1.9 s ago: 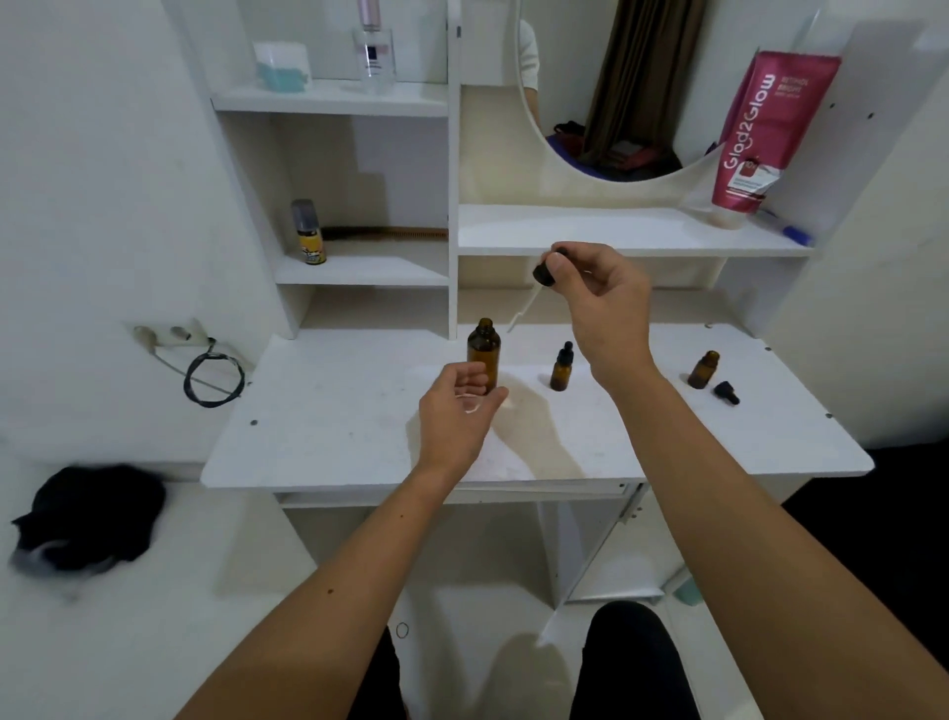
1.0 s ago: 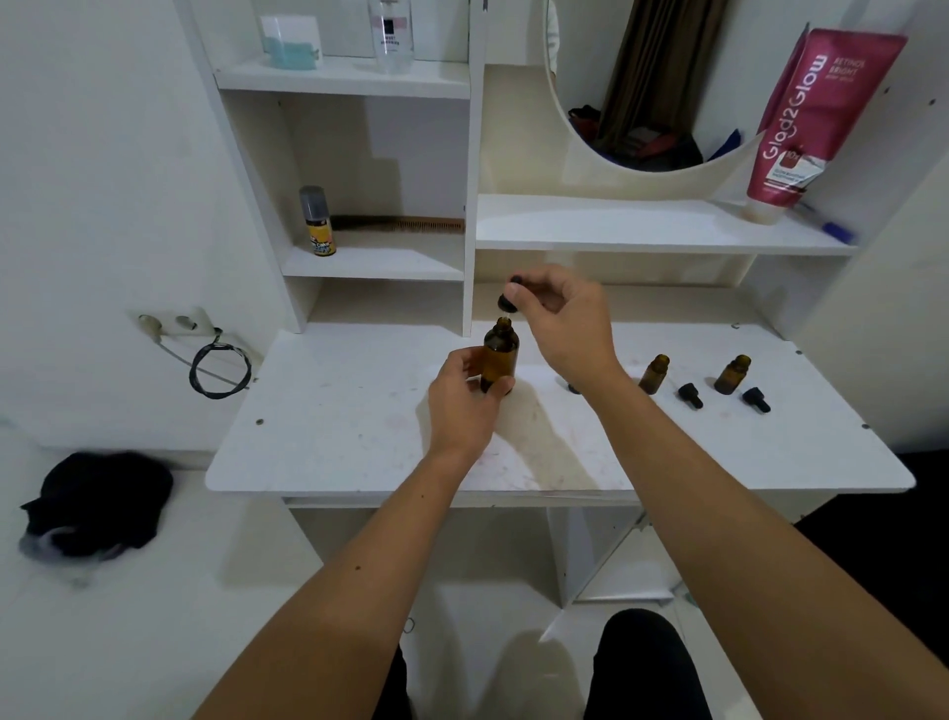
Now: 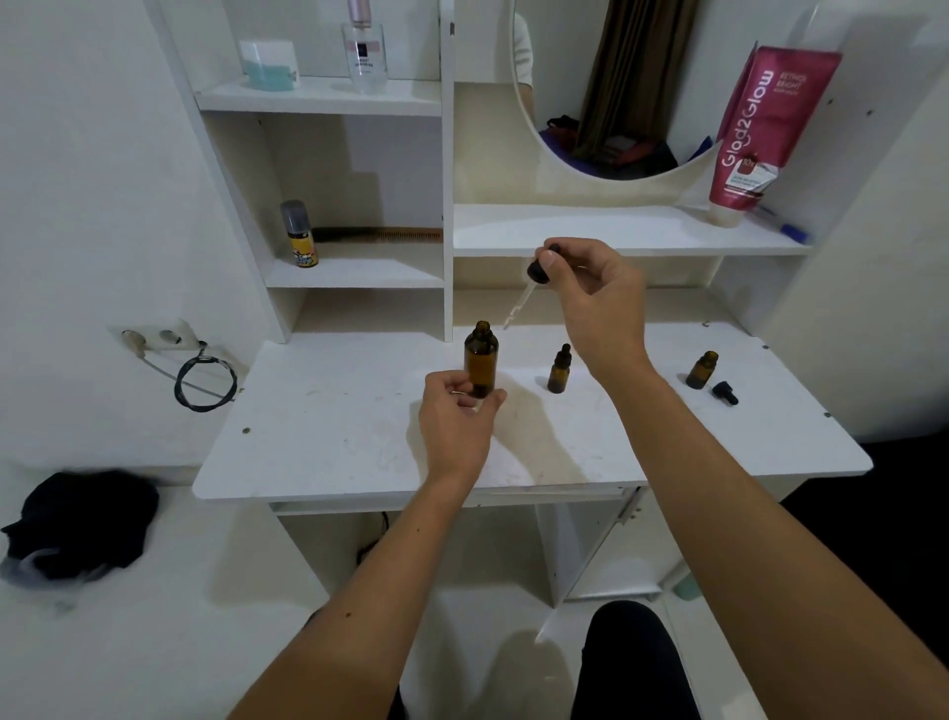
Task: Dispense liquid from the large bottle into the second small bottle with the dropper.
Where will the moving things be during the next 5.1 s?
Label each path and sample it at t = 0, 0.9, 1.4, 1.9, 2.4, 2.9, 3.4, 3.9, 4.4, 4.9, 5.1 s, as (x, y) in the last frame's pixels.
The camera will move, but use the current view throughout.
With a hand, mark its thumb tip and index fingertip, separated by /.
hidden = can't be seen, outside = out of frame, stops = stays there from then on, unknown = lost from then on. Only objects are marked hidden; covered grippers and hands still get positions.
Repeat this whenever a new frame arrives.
large glass dropper with black cap: (535, 278) (685, 312) (653, 335) (650, 334) (659, 325) (595, 294) (509, 275) (485, 321) stops
left hand: (502, 387)/(465, 373) (642, 384)/(612, 354) (631, 377)/(623, 363) (632, 375)/(622, 362) (635, 387)/(621, 364) (581, 404)/(564, 383) (491, 377)/(458, 363) (488, 374)/(460, 354) (488, 377)/(454, 357) (564, 400)/(535, 381) (605, 408)/(580, 380)
right hand: (550, 260)/(548, 249) (707, 299)/(704, 292) (661, 324)/(658, 327) (659, 323)/(654, 325) (671, 314)/(667, 309) (608, 278)/(607, 267) (523, 258)/(521, 250) (490, 312)/(490, 304) (505, 319)/(508, 302) (607, 352)/(609, 338) (659, 373)/(661, 360)

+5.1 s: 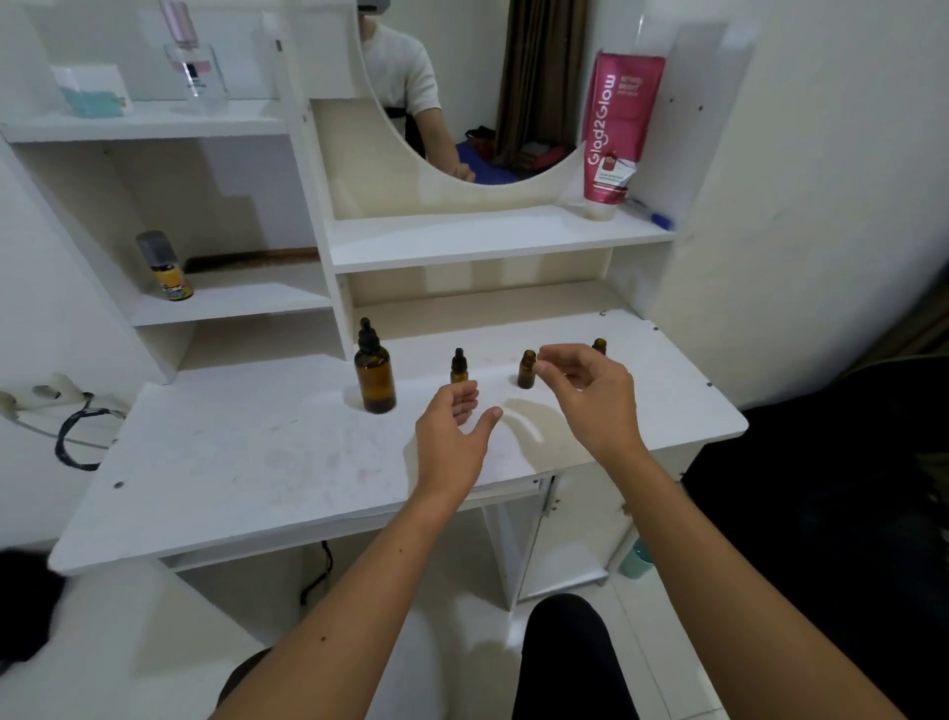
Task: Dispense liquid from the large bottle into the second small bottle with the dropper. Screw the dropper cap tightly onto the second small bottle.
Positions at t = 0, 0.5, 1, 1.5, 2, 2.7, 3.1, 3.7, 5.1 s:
small black dropper cap: (561, 381) (562, 381) (574, 356) (554, 330) (529, 352) stops
left hand: (499, 407)/(474, 383) (531, 383)/(509, 356) (532, 374)/(519, 359) (527, 375)/(519, 361) stops
right hand: (542, 366)/(545, 353) (558, 391)/(571, 381) (588, 357)/(588, 347) (570, 330)/(566, 318) (541, 349)/(531, 334) (535, 356)/(532, 343) stops

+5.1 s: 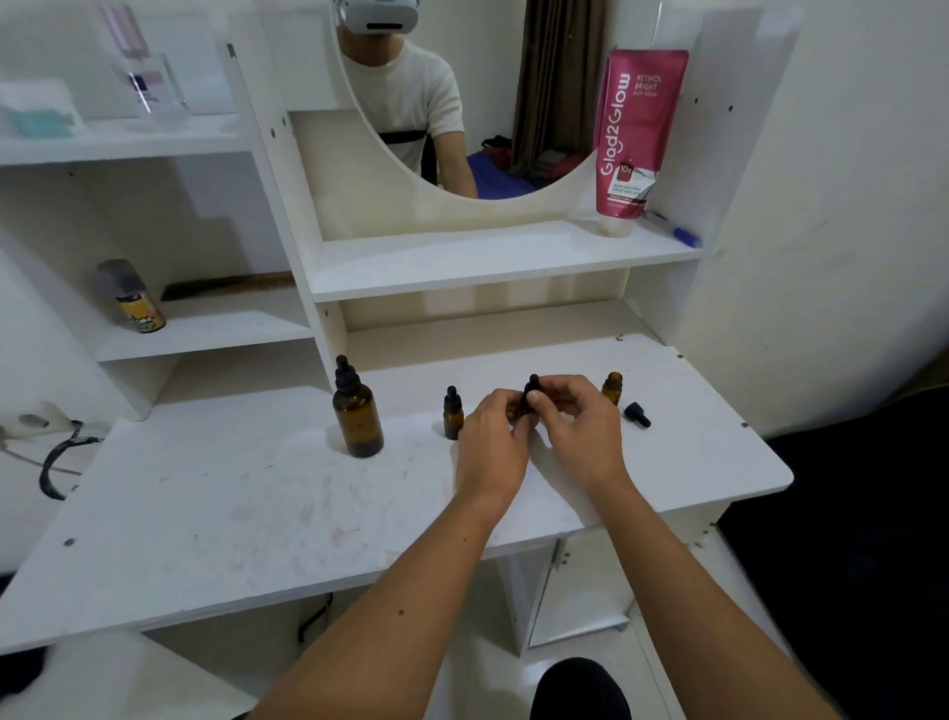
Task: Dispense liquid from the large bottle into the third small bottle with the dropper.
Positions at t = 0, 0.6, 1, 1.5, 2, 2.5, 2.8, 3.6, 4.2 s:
large glass dropper with black cap: (346, 374) (346, 374) (346, 374) (350, 376) (342, 347) (442, 312) (587, 335) (654, 332) (624, 353)
left hand: (526, 409)/(525, 397) (453, 476)/(438, 445) (364, 450)/(328, 419) (366, 437)/(344, 411) (367, 436)/(342, 411) (428, 466)/(392, 449) (549, 460)/(521, 430) (620, 400)/(597, 375) (608, 400)/(602, 384)
right hand: (536, 397)/(538, 383) (487, 423)/(498, 396) (350, 379)/(362, 353) (351, 367)/(352, 368) (351, 334)/(350, 320) (461, 292)/(458, 274) (609, 318)/(603, 302) (669, 321)/(663, 311) (630, 341)/(625, 342)

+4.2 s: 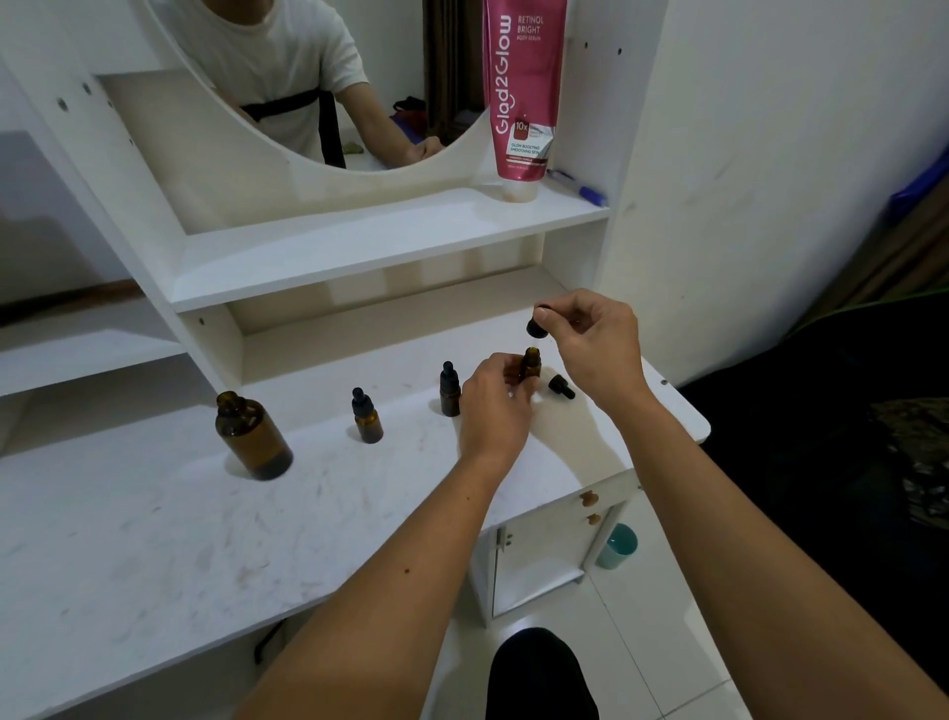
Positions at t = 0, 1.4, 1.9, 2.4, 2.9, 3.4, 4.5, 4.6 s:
large glass dropper with black cap: (538, 328) (364, 335) (212, 333) (206, 388) (205, 381) (244, 320) (556, 303) (553, 309)
left hand: (532, 376)/(524, 361) (380, 474)/(364, 444) (272, 456)/(223, 428) (264, 452)/(228, 430) (267, 451)/(229, 429) (317, 463)/(280, 454) (541, 379)/(509, 357) (541, 376)/(513, 356)
right hand: (543, 314)/(539, 316) (382, 306)/(382, 289) (232, 301)/(230, 284) (211, 372)/(210, 364) (210, 366)/(209, 355) (258, 286)/(258, 270) (568, 285)/(566, 277) (566, 291)/(564, 283)

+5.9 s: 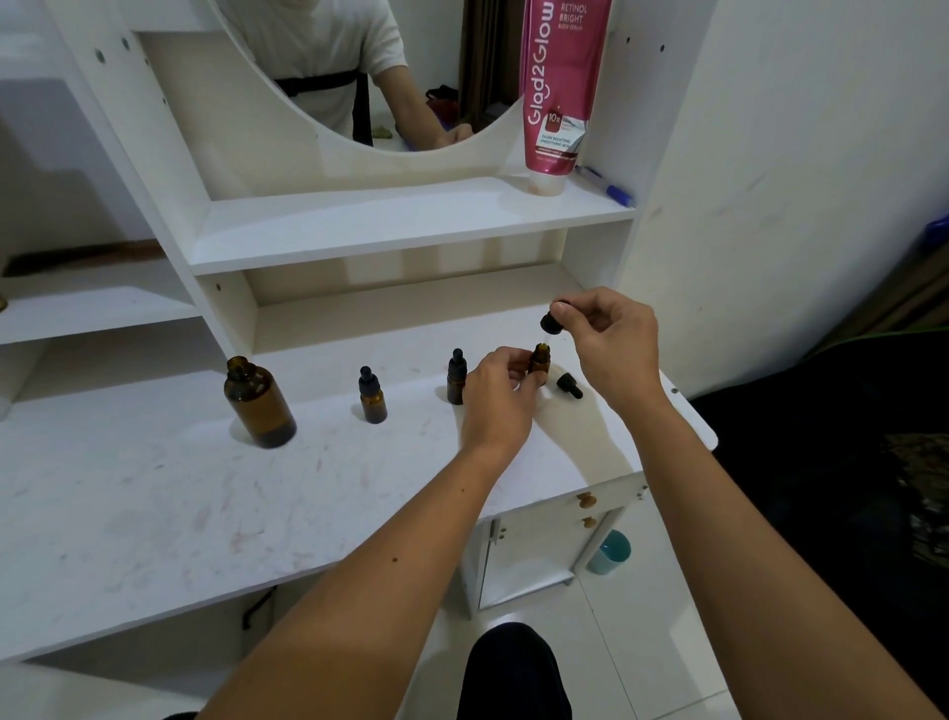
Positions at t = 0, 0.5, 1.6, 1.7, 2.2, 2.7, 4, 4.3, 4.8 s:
large glass dropper with black cap: (552, 322) (557, 313) (214, 293) (208, 292) (213, 342) (213, 350) (468, 328) (572, 320) (578, 305)
left hand: (537, 369)/(532, 358) (540, 373)/(523, 354) (248, 432)/(209, 406) (263, 424)/(217, 394) (273, 419)/(241, 393) (274, 419)/(242, 393) (429, 438)/(393, 414) (525, 424)/(495, 388) (555, 380)/(519, 348)
right hand: (558, 310)/(555, 314) (566, 299)/(565, 293) (243, 264)/(245, 248) (235, 261)/(237, 247) (225, 323)/(231, 315) (224, 332)/(224, 324) (491, 303)/(494, 289) (592, 298)/(590, 288) (592, 290)/(592, 283)

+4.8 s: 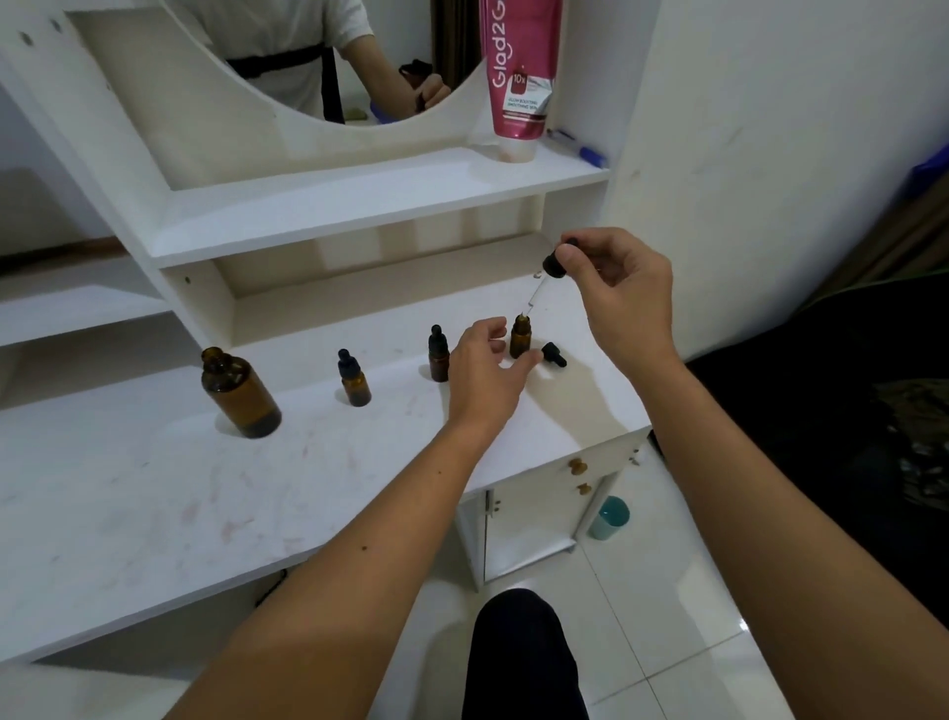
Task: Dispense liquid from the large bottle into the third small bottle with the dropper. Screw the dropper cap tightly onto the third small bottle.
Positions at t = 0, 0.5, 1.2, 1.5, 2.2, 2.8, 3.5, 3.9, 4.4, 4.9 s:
large glass dropper with black cap: (552, 270) (529, 294) (526, 291) (526, 272) (347, 299) (193, 285) (208, 355) stops
left hand: (538, 350)/(501, 320) (526, 344)/(513, 327) (523, 344)/(513, 328) (527, 355)/(497, 328) (343, 431)/(320, 402) (251, 410)/(211, 386) (251, 410)/(216, 389) (253, 423)/(197, 407) (448, 411)/(425, 390) (521, 369)/(495, 338)
right hand: (566, 253)/(566, 247) (534, 282)/(532, 285) (530, 279)/(524, 278) (532, 256)/(531, 247) (350, 275)/(354, 257) (189, 256)/(192, 241) (194, 339)/(200, 315) (252, 350)/(261, 319) (546, 365)/(550, 350) (550, 361)/(561, 353)

